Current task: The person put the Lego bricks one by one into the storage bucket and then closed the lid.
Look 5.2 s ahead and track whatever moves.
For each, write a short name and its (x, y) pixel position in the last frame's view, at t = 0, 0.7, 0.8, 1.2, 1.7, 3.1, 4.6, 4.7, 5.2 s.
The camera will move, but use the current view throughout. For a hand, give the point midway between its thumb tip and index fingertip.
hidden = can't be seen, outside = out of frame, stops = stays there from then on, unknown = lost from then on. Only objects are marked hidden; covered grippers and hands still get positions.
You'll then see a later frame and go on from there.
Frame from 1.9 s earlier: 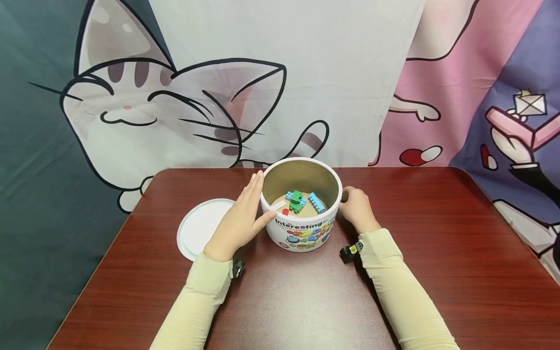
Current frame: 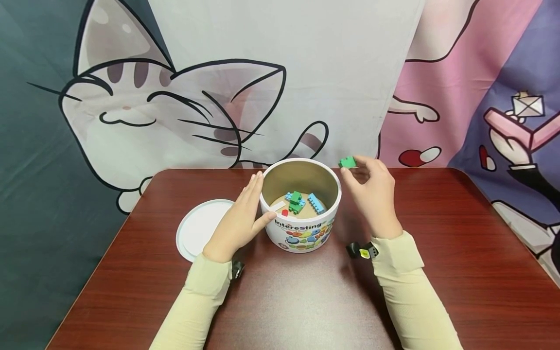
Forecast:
small green Lego brick: (348, 162) (322, 176) (320, 180) hidden hidden hidden hidden hidden hidden
round white bucket lid: (207, 230) (207, 230) (207, 230) (207, 230) (207, 230) (207, 230) (209, 208) (209, 203) (213, 197)
right hand: (347, 164) (322, 176) (321, 177) (322, 178) (319, 182) (241, 258) (238, 229) (238, 227) (254, 206)

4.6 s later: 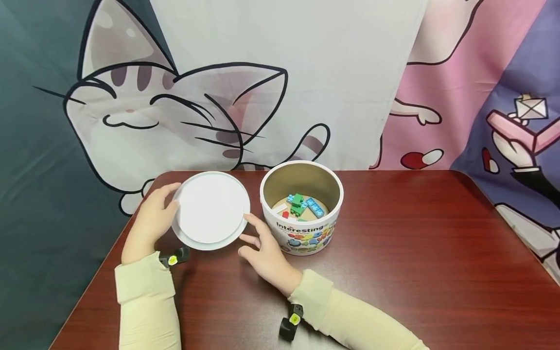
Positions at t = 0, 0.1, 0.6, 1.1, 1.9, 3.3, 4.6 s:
round white bucket lid: (211, 210) (211, 205) (215, 199) (269, 190) (293, 159) (300, 187) (299, 190)
left hand: (175, 192) (173, 188) (178, 178) (228, 186) (247, 183) (258, 189) (279, 176)
right hand: (240, 232) (240, 229) (256, 208) (312, 178) (346, 151) (337, 181) (311, 171)

